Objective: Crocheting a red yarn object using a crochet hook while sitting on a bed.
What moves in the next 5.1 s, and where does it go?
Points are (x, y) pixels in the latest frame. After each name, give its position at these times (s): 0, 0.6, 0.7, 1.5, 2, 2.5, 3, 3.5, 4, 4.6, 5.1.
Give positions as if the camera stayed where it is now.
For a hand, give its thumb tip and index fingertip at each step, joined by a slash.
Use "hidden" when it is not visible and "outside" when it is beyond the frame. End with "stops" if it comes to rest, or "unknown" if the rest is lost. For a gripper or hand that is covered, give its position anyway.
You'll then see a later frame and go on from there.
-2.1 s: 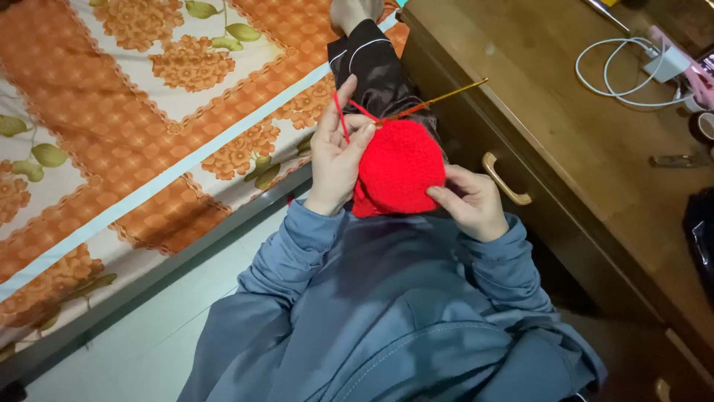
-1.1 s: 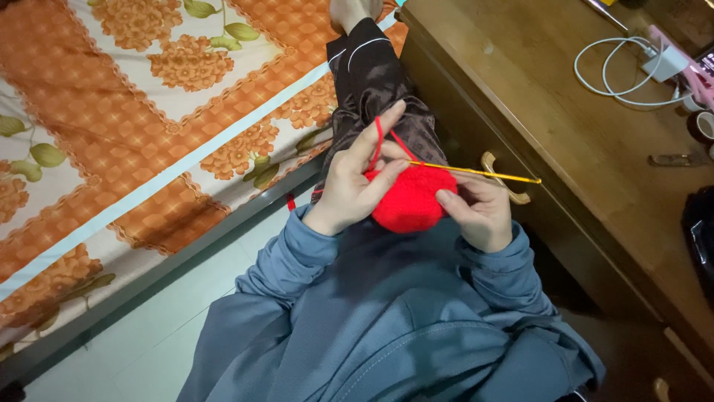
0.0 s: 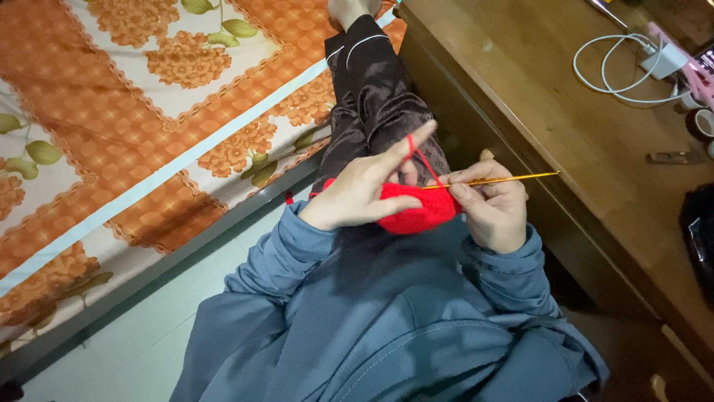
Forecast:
red crochet piece with yarn: (419, 212) (414, 218) (415, 218) (419, 217) (421, 212) (423, 203) (428, 210) (426, 224) (426, 216) (442, 195) (441, 207)
gold crochet hook: (491, 180) (496, 180) (501, 179) (517, 184) (515, 202) (490, 216) (488, 227) (497, 231) (531, 211) (505, 180) (487, 169)
left hand: (422, 207)/(427, 127) (427, 206)/(429, 126) (425, 203)/(432, 127) (427, 199)/(437, 132) (427, 191)/(440, 133) (432, 178)/(434, 120) (435, 181)/(406, 105) (447, 196)/(440, 119) (439, 185)/(433, 113) (440, 185)/(455, 172) (445, 184)/(440, 140)
right hand: (453, 184)/(458, 181) (457, 185)/(460, 184) (463, 181)/(465, 183) (471, 185)/(474, 186) (452, 187)/(454, 188) (435, 186)/(437, 184) (442, 186)/(450, 184) (449, 202)/(456, 205) (488, 198)/(482, 193) (480, 172)/(479, 165) (495, 171)/(480, 163)

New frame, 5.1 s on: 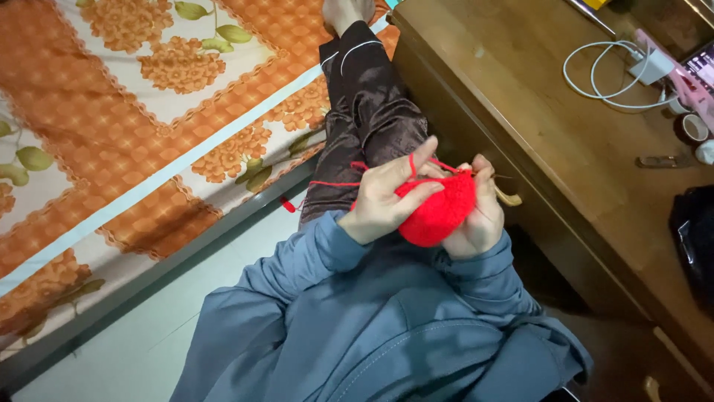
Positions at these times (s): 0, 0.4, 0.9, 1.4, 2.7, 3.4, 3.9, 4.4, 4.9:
red crochet piece with yarn: (436, 210) (425, 219) (412, 229) (430, 204) (423, 226) (429, 219) (429, 225) (432, 216) (446, 207)
gold crochet hook: (482, 172) (523, 194) (534, 185) (490, 179) (516, 182) (510, 217) (494, 228) (530, 196) (506, 194)
left hand: (441, 187)/(435, 143) (440, 193)/(434, 120) (428, 208)/(453, 149) (437, 187)/(451, 128) (433, 200)/(448, 148) (433, 191)/(450, 153) (455, 195)/(452, 136) (441, 182)/(449, 147) (446, 184)/(456, 182)
right hand: (489, 174)/(475, 166) (482, 189)/(476, 182) (507, 190)/(485, 193) (464, 177)/(456, 176) (486, 182)/(482, 183) (454, 189)/(456, 191) (462, 213)/(458, 201) (513, 188)/(497, 191) (481, 180)/(477, 173)

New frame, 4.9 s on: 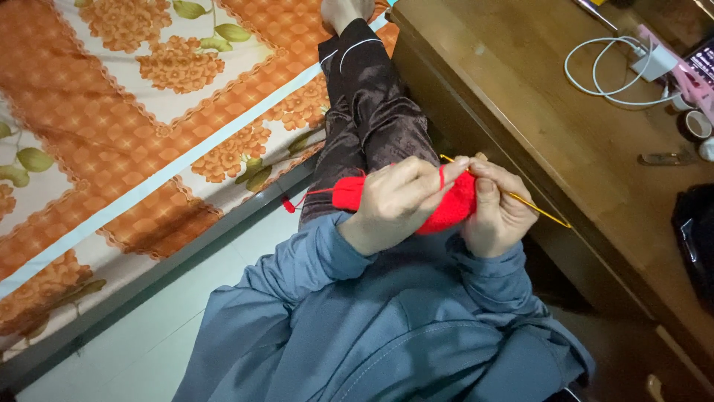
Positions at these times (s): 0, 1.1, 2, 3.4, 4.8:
red crochet piece with yarn: (445, 205) (419, 223) (435, 207) (427, 216) (421, 219)
gold crochet hook: (507, 192) (535, 191) (500, 177) (528, 195) (509, 232)
left hand: (445, 183)/(455, 180) (438, 199)/(457, 159) (445, 197)/(458, 154) (433, 193)/(450, 159) (434, 186)/(441, 146)
right hand: (481, 178)/(477, 171) (515, 189)/(494, 191) (485, 174)/(473, 174) (480, 192)/(471, 189) (474, 212)/(465, 206)

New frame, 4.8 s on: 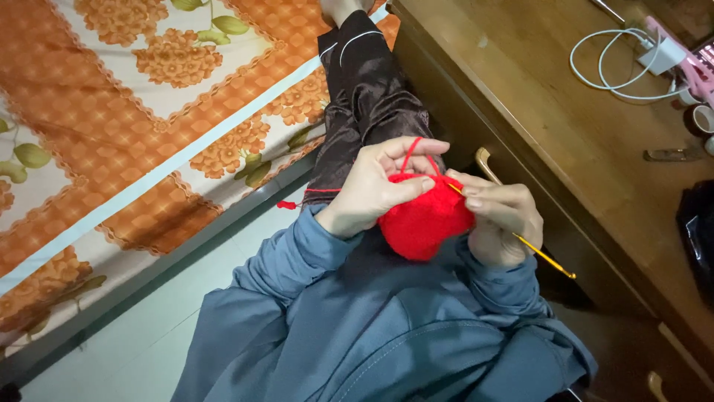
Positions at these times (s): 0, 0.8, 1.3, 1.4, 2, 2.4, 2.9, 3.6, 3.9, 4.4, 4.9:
red crochet piece with yarn: (423, 217) (441, 203) (442, 207) (437, 209) (421, 220) (416, 223) (418, 221) (421, 214) (429, 209) (429, 207) (421, 220)
gold crochet hook: (512, 231) (513, 193) (487, 166) (493, 174) (527, 195) (531, 191) (528, 205) (516, 169) (491, 180) (487, 173) (505, 178)
left hand: (436, 183)/(443, 142) (449, 177)/(454, 162) (440, 179)/(441, 151) (440, 181)/(437, 140) (441, 193)/(449, 142) (435, 202)/(458, 157) (436, 197)/(456, 149) (441, 188)/(460, 152) (449, 186)/(462, 146) (439, 198)/(453, 150) (430, 192)/(447, 155)
right hand: (477, 211)/(468, 204) (485, 180)/(480, 169) (490, 168)/(477, 157) (496, 167)/(478, 164) (498, 189)/(477, 187) (509, 191)/(486, 190) (493, 199)/(479, 192) (515, 166)/(496, 174) (475, 176)/(460, 179) (470, 170)/(468, 171) (482, 179)/(480, 177)

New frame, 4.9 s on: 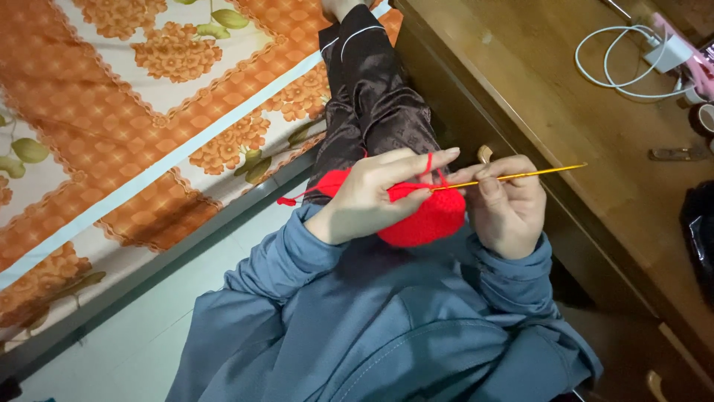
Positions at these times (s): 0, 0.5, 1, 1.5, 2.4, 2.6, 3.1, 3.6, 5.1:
red crochet piece with yarn: (424, 218) (425, 219) (430, 212) (431, 211) (427, 215) (425, 215) (440, 204) (442, 205) (411, 221)
gold crochet hook: (509, 176) (519, 180) (517, 209) (501, 222) (516, 219) (518, 221) (502, 175) (502, 192) (533, 200)
left hand: (434, 190)/(451, 152) (431, 191)/(449, 155) (433, 185)/(452, 156) (437, 180)/(451, 146) (433, 179)/(438, 147) (429, 178)/(436, 148) (442, 178)/(452, 151) (441, 181)/(456, 173) (430, 204)/(463, 154)
right hand: (486, 177)/(483, 175) (496, 178)/(494, 174) (473, 189)/(472, 188) (454, 191)/(455, 190) (485, 201)/(478, 200) (483, 201)/(476, 203) (497, 169)/(488, 165) (468, 173)/(467, 167) (498, 199)/(479, 198)

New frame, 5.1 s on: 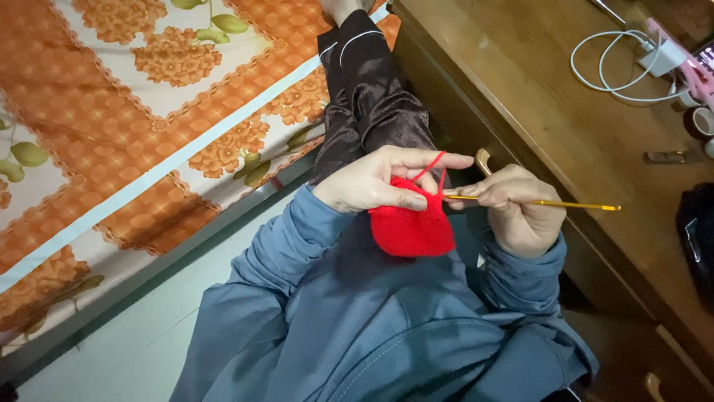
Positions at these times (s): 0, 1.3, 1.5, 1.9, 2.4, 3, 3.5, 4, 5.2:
red crochet piece with yarn: (411, 223) (430, 205) (433, 206) (440, 206) (427, 213) (422, 210) (416, 186) (422, 184) (407, 128)
gold crochet hook: (531, 202) (493, 181) (495, 177) (511, 164) (499, 174) (492, 179) (481, 145) (473, 141) (428, 162)
left hand: (429, 207)/(462, 157) (463, 185)/(464, 133) (453, 193)/(456, 132) (391, 189)/(430, 128) (378, 169)/(419, 108) (424, 183)/(431, 106) (417, 147)/(425, 148) (405, 140)/(414, 147) (389, 160)/(392, 159)
right hand: (497, 201)/(478, 200) (467, 173)/(456, 170) (467, 172)/(462, 174) (494, 161)/(483, 164) (486, 171)/(474, 176) (460, 178)/(456, 172) (463, 158)/(436, 153) (463, 159)/(468, 146) (416, 203)/(422, 166)

